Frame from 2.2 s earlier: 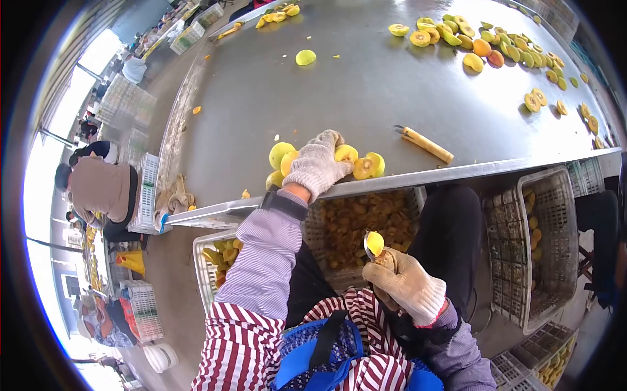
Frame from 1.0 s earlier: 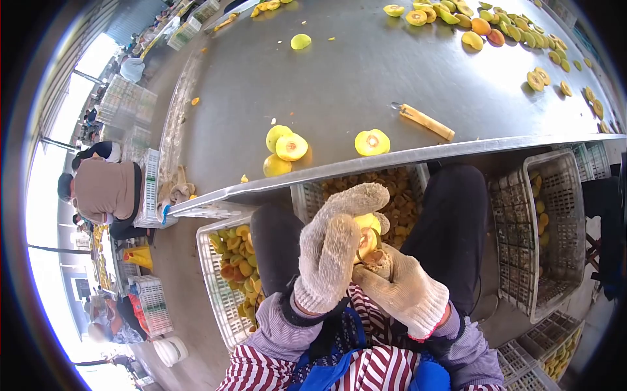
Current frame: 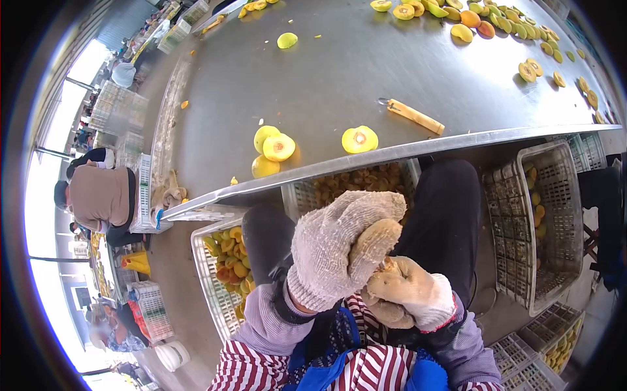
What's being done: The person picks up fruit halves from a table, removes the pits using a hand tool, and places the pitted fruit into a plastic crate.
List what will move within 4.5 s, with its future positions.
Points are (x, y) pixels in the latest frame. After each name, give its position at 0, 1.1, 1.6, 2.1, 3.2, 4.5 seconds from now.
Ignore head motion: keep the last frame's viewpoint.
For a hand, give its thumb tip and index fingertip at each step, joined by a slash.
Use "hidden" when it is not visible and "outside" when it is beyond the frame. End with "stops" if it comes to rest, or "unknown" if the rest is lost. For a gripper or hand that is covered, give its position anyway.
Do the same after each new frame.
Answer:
metal loop pitting tool: (386, 265) (383, 271) (394, 255) (387, 270) (384, 239) (380, 255)
yellow peach half: hidden (392, 243) (396, 240) (365, 231) hidden hidden
yellow peach half: (360, 140) (360, 140) (360, 140) (360, 140) (377, 191) (365, 233)
peach pit with yellow flesh: hidden hidden hidden (377, 260) (371, 230) hidden
left hand: (398, 231)/(390, 208) (390, 242)/(401, 221) (399, 204)/(412, 209) (347, 182)/(381, 199) (380, 198)/(378, 166) (346, 215)/(376, 191)
right hand: (364, 287)/(366, 296) (391, 269)/(385, 299) (399, 257)/(396, 295) (399, 271)/(377, 300) (365, 253)/(377, 245) (359, 272)/(360, 277)

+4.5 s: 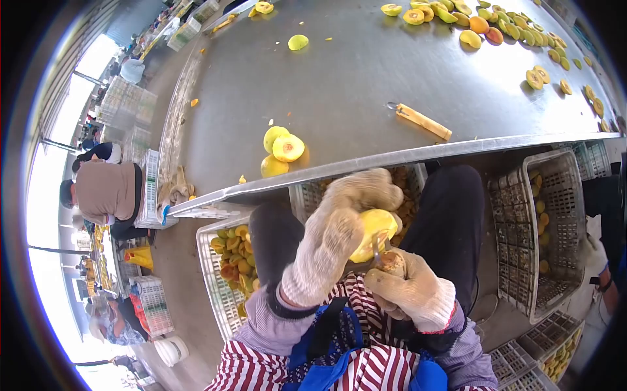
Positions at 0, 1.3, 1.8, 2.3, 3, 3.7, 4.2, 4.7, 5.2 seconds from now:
metal loop pitting tool: (386, 256) (387, 272) (370, 249) (356, 253) (346, 257) (367, 271) (367, 278) (383, 281) (383, 280)
yellow peach half: (372, 234) (388, 247) hidden hidden hidden hidden hidden hidden hidden
yellow peach half: (288, 148) (288, 148) (288, 148) (280, 134) (323, 235) (348, 247) (367, 256) (361, 250) (383, 254)
left hand: (355, 216)/(384, 194) (382, 207)/(411, 223) (243, 192)/(235, 177) (280, 145)/(266, 129) (283, 218)/(329, 197) (365, 223)/(370, 213) (366, 237)/(388, 221) (390, 244)/(388, 226) (366, 219)/(409, 215)
right hand: (365, 273)/(365, 277) (388, 283)/(378, 299) (358, 272)/(364, 280) (341, 268)/(341, 269) (329, 277)/(341, 260) (340, 285)/(344, 292) (352, 298)/(358, 308) (358, 295)/(364, 309) (375, 283)/(366, 296)

